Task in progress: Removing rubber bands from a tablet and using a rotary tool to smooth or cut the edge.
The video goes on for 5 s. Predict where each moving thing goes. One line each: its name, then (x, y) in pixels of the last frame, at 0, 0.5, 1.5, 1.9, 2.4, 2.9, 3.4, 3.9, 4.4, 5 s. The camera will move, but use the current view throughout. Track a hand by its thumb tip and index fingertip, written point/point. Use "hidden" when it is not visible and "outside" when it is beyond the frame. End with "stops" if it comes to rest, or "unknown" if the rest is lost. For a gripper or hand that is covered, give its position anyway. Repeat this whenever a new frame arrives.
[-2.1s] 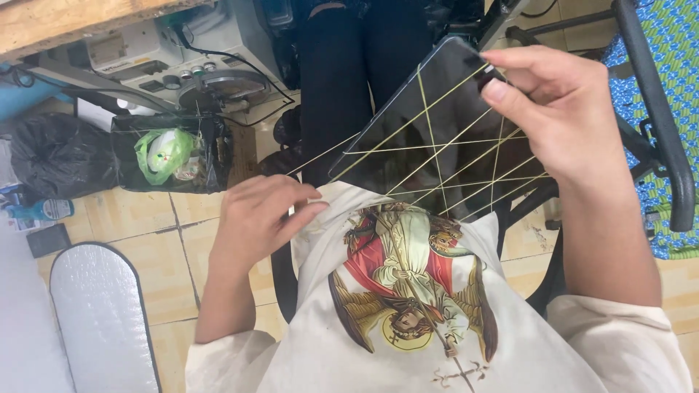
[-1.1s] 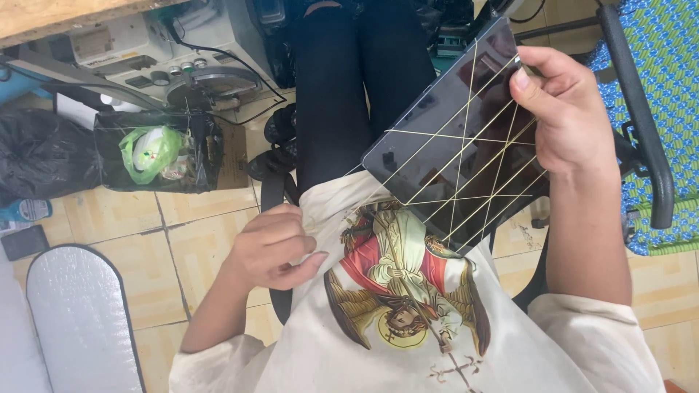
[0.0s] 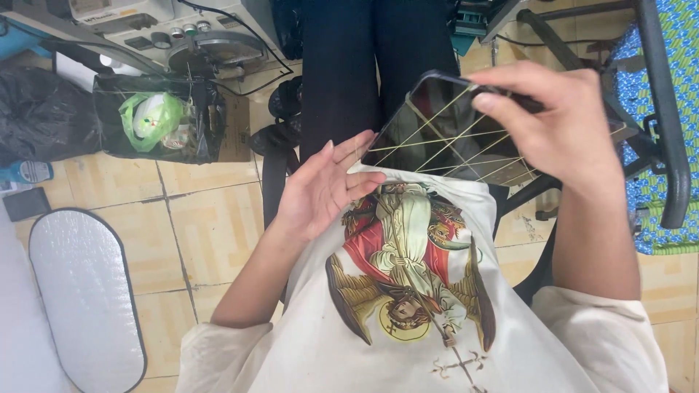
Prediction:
dark tablet wrapped in yellow rubber bands: (464, 136) (451, 151) (456, 151) (457, 154) (456, 155) (460, 155) (476, 155) (475, 156) (430, 54) (403, 76)
left hand: (331, 145)/(370, 134) (325, 128)/(359, 146) (328, 141)/(333, 147) (328, 145)/(335, 142) (329, 145)/(336, 143) (334, 147)/(344, 151) (362, 116)/(354, 153) (374, 147)/(359, 144) unknown
right hand: (477, 98)/(475, 80) (376, 143)/(363, 131) (366, 149)/(350, 138) (371, 151)/(348, 141) (375, 150)/(348, 142) (373, 155)/(348, 146) (363, 160)/(370, 156) (372, 155)/(389, 164) outside (487, 44)/(496, 21)

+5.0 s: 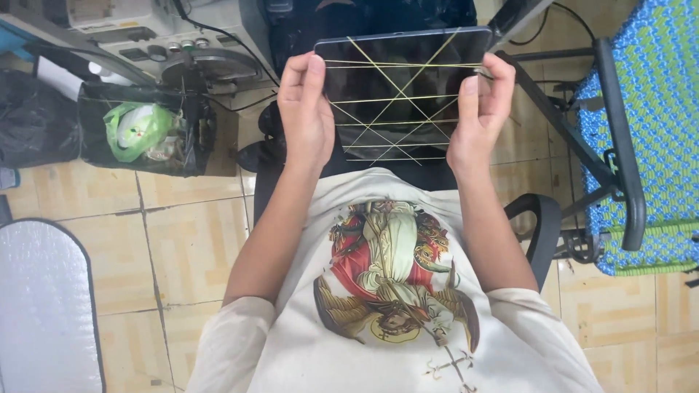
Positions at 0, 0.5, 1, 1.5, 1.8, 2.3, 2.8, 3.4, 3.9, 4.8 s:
dark tablet wrapped in yellow rubber bands: (399, 100) (398, 99) (396, 99) (392, 97) (391, 96) (407, 92) outside outside outside outside
left hand: (317, 64)/(319, 57) (320, 77)/(319, 68) (324, 86)/(323, 76) (320, 86)/(318, 76) (319, 84)/(319, 77) (325, 79)/(323, 75) unknown
right hand: (473, 77)/(481, 59) (485, 59)/(476, 63) (479, 59)/(473, 62) (473, 74)/(478, 69) (466, 73)/(474, 66) (493, 62)/(501, 56) unknown

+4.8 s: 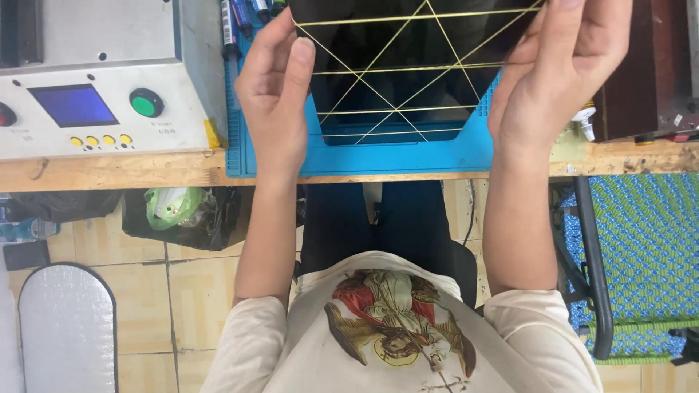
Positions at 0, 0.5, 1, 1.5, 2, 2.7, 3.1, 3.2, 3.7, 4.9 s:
dark tablet wrapped in yellow rubber bands: (402, 60) (400, 42) (460, 31) (438, 130) (402, 110) (387, 53) (386, 88) (392, 91) (452, 78) (399, 183)
left hand: (306, 51)/(295, 13) (314, 69)/(296, 31) (327, 104)/(324, 91) (331, 129)/(328, 108) (302, 124)/(204, 48) (331, 72)/(294, 7) (332, 108)/(313, 84) (334, 112)/(317, 90) (323, 100)/(300, 72) (413, 292)/(377, 274)
right hand: outside outside (600, 2)/outside (524, 147)/(540, 107) (542, 103)/(548, 94) outside (557, 50)/outside (522, 96)/outside (541, 110)/(583, 65) (481, 180)/(481, 190)

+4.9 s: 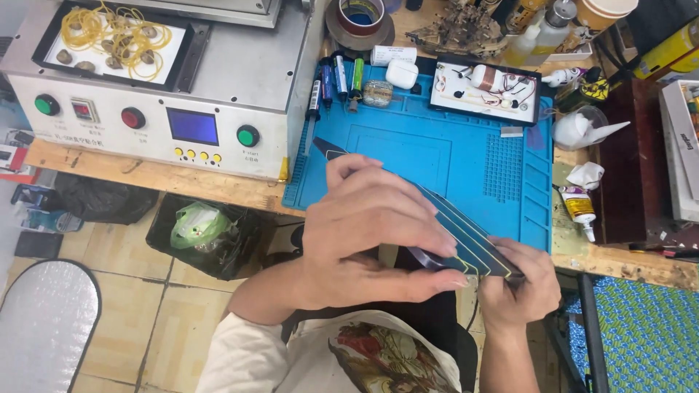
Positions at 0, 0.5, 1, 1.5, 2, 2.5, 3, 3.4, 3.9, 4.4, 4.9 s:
dark tablet wrapped in yellow rubber bands: (442, 224) (443, 225) (446, 224) (482, 205) (509, 193) (560, 200) (575, 146) (497, 148) (448, 220) (435, 235) (438, 240)
left hand: (464, 277)/(446, 254) (445, 273)/(460, 256) (456, 272)/(470, 257) (446, 175)/(446, 156) (418, 127)/(431, 115) (450, 160)/(457, 134) (431, 184)/(423, 156) (368, 148)/(360, 134) (399, 224)/(397, 198) (405, 246)/(400, 218) (412, 256)/(411, 227)
right hand: (500, 244)/(500, 252) (499, 244)/(502, 252) (501, 244)/(503, 251) (519, 229)/(539, 226) (526, 228)/(547, 224) (604, 233)/(615, 238) (602, 202)/(630, 205) (551, 202)/(557, 193) (486, 234)/(485, 232) (472, 249)/(452, 247) (475, 260)/(445, 254)

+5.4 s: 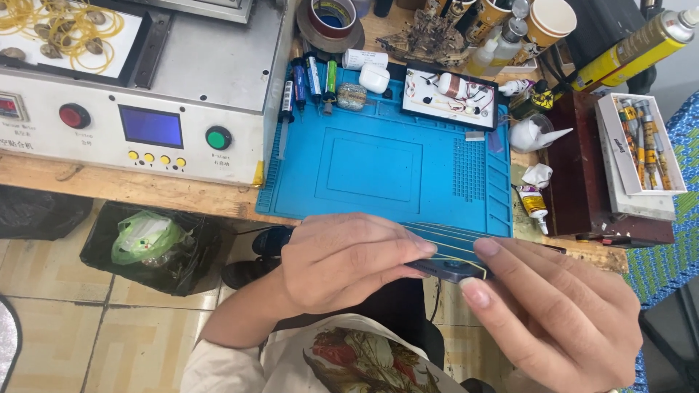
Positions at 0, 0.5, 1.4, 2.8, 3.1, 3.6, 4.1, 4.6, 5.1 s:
dark tablet wrapped in yellow rubber bands: (450, 251) (453, 254) (442, 271) (287, 341) (271, 347) outside outside (258, 374) outside
green rotary tool: hidden hidden hidden hidden hidden hidden hidden (333, 242) (353, 292)
left hand: (422, 276)/(423, 247) (416, 283)/(419, 253) (422, 345)/(431, 300) (268, 330)/(268, 315) (247, 345)/(267, 320) outside outside outside outside
right hand: (487, 296)/(466, 280) (461, 293)/(449, 293) (455, 334)/(452, 352) (304, 313)/(292, 308) (292, 326)/(281, 322) unknown

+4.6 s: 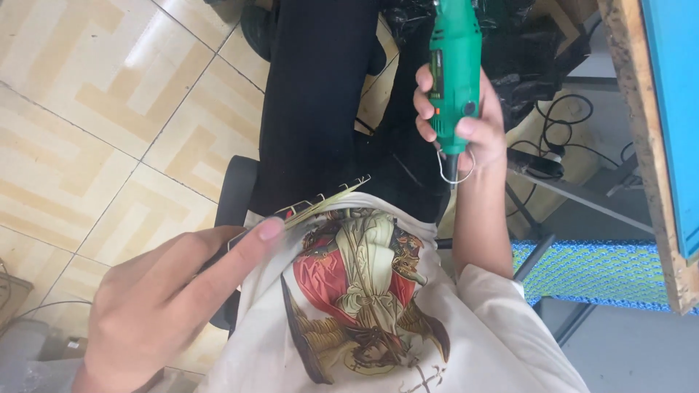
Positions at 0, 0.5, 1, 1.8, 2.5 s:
dark tablet wrapped in yellow rubber bands: (300, 215) (299, 236) (309, 236) (322, 225) (321, 222)
green rotary tool: (455, 71) (447, 167) (439, 251) (421, 283) (432, 288)
left hand: (228, 248)/(262, 227) (289, 261)/(279, 231) (300, 275)/(303, 242) (331, 273)/(349, 229) (334, 273)/(345, 228)
right hand: (460, 119)/(440, 62) (441, 210)/(465, 119) (438, 302)/(415, 236) (397, 314)/(383, 214) (408, 322)/(396, 217)

